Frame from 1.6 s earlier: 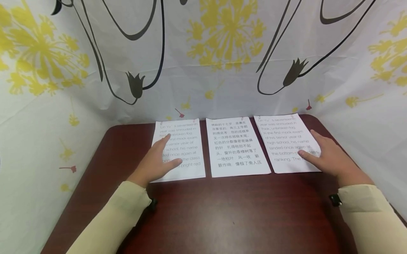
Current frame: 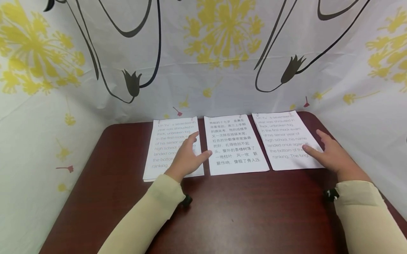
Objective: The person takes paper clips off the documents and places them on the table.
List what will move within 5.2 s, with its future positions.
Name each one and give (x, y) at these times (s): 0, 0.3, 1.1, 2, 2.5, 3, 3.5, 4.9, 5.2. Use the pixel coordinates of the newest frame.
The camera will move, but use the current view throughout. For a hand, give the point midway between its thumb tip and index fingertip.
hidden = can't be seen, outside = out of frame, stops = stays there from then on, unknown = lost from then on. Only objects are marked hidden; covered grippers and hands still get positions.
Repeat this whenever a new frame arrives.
left hand: (208, 141) (213, 141) (233, 141) (259, 142) (271, 144) (278, 148) (279, 149) (274, 146) (275, 146)

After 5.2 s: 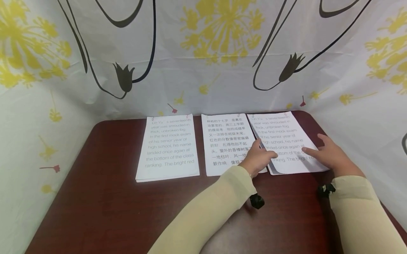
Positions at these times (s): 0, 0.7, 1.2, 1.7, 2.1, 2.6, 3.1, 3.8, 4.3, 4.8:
stack of white pages with English text: (284, 142) (286, 142) (288, 143) (289, 142) (290, 141) (288, 137) (284, 133) (278, 132) (270, 132) (259, 131)
pink paper clip: (286, 114) (284, 114) (284, 115) (284, 110) (285, 107) (286, 101) (284, 96) (283, 90) (275, 87) (264, 84)
left hand: (273, 146) (275, 145) (273, 145) (274, 145) (274, 144) (269, 142) (267, 138) (255, 127) (240, 120) (225, 112)
right hand: (317, 141) (320, 140) (320, 139) (326, 142) (325, 143) (325, 140) (321, 139) (316, 137) (308, 137) (298, 135)

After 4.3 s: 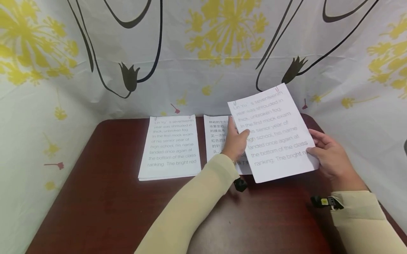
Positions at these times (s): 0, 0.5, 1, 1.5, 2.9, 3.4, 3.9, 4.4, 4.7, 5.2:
stack of white pages with English text: (272, 133) (261, 132) (246, 130) (233, 129) (219, 143) (222, 144) (225, 146) stops
pink paper clip: (277, 90) (267, 86) (255, 81) (249, 79) (248, 98) (254, 101) (258, 103) (261, 105) stops
left hand: (242, 121) (227, 113) (212, 107) (200, 104) (188, 116) (190, 117) (193, 119) (193, 120) stops
right hand: (309, 139) (300, 137) (283, 137) (271, 134) (258, 112) (261, 104) (263, 104) (265, 102) stops

